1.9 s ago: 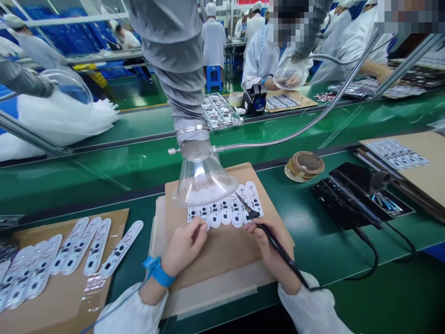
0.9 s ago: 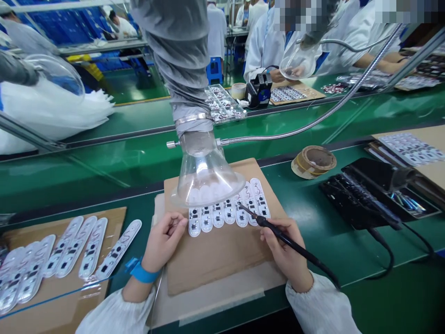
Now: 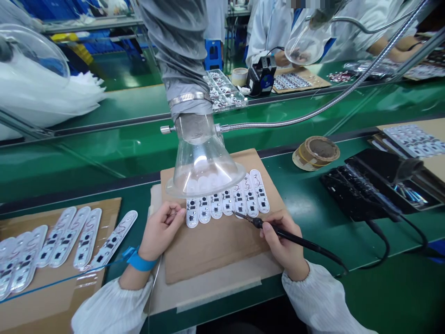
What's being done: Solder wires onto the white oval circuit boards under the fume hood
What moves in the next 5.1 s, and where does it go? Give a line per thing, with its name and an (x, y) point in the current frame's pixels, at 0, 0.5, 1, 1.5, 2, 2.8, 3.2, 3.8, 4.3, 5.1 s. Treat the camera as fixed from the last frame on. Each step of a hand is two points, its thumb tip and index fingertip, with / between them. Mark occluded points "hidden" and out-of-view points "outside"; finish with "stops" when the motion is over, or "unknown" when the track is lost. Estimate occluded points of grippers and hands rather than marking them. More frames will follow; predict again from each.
black soldering iron: (275, 230) (274, 231) (273, 231) (273, 231) (269, 231) (264, 234) (265, 234) (261, 234) stops
right hand: (263, 221)/(263, 225) (262, 221)/(262, 226) (260, 222)/(260, 226) (260, 222)/(260, 224) (256, 223)/(256, 225) (252, 225)/(253, 228) (253, 224)/(253, 227) (248, 226)/(249, 228) (247, 226)/(247, 227) (250, 226)/(250, 228)

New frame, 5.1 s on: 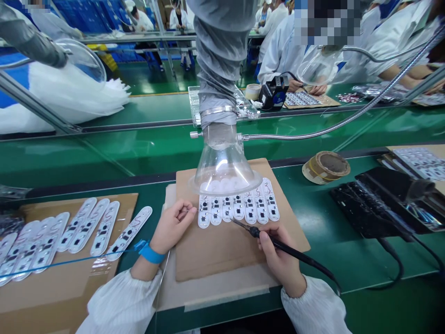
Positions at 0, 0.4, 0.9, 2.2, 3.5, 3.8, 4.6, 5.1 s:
black soldering iron: (272, 240) (276, 237) (271, 240) (267, 241) (263, 243) (258, 245) (254, 246) (250, 246)
right hand: (261, 231)/(260, 234) (268, 228)/(266, 230) (259, 229)/(257, 234) (256, 231)/(255, 234) (251, 235)/(250, 236) (246, 236)/(246, 239) (242, 238)/(242, 239) (239, 239)/(239, 239)

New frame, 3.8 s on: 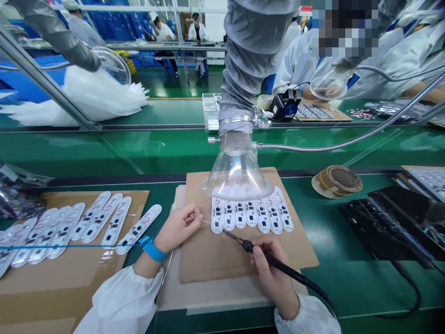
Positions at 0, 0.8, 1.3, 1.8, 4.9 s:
set of ten white oval circuit boards: (76, 225) (76, 225) (76, 225) (76, 225) (89, 218)
left hand: (202, 216)/(194, 221) (202, 216)/(194, 221) (201, 216)/(194, 222) (200, 216)/(193, 223) (53, 225)/(51, 216)

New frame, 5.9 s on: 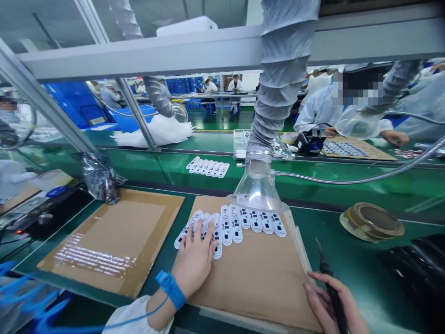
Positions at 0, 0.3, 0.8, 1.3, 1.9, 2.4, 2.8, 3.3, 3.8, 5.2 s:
black soldering iron: hidden (356, 297) (322, 263) (291, 237) (314, 274) (311, 271) (306, 266) (299, 261) (296, 263) (368, 300)
thin solder wire: hidden hidden hidden (255, 254) (222, 252) (196, 250) (201, 251) (218, 289) (232, 279) (267, 247)
set of ten white oval circuit boards: (228, 225) (241, 233) (240, 234) (238, 235) (246, 252) (243, 250) (242, 252) (242, 251) (240, 248) (242, 252)
left hand: (212, 240)/(212, 223) (200, 231)/(201, 222) (206, 236)/(212, 225) (248, 236)/(255, 224) (207, 222)/(211, 228) (201, 238)/(195, 233) (203, 238)/(198, 231) (223, 278)/(221, 255) (238, 266)/(243, 257) (263, 246)/(259, 253)

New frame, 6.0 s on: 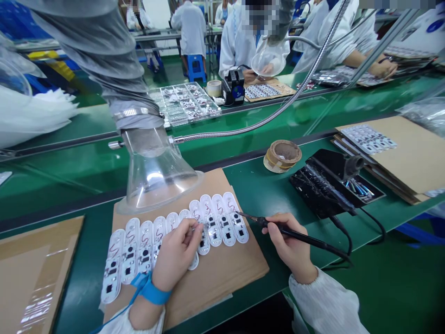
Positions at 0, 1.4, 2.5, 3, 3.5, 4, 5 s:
black soldering iron: (282, 229) (275, 230) (263, 229) (260, 229) (251, 227) (249, 229) (244, 234)
thin solder wire: (208, 221) (197, 220) (200, 222) (189, 220) (193, 220) (193, 220) (173, 223)
left hand: (200, 226)/(198, 235) (189, 224)/(188, 234) (191, 225)/(189, 235) (181, 224)/(180, 234) (185, 223)/(184, 232) (184, 224)/(183, 233) (164, 228)/(167, 232)
right hand: (270, 221)/(267, 222) (266, 221)/(263, 225) (251, 222)/(249, 224) (249, 220)/(245, 223) (239, 219)/(238, 222) (237, 221)/(236, 223) (232, 223)/(230, 226)

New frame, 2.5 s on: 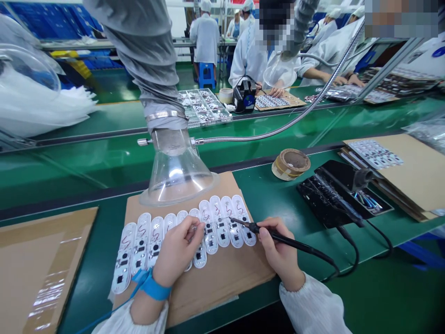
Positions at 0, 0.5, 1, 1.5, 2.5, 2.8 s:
black soldering iron: (272, 234) (270, 233) (261, 231) (259, 232) (254, 236) (254, 233)
thin solder wire: (209, 222) (199, 220) (203, 219) (203, 219) (184, 221) (185, 220)
left hand: (201, 224)/(198, 234) (192, 223)/(190, 232) (196, 222)/(193, 231) (194, 223)/(192, 232) (176, 225)/(178, 230) (175, 223)/(179, 226)
right hand: (261, 226)/(257, 228) (259, 223)/(255, 226) (250, 221)/(247, 225) (248, 223)/(245, 225) (243, 226)/(240, 228) (243, 223)/(241, 227)

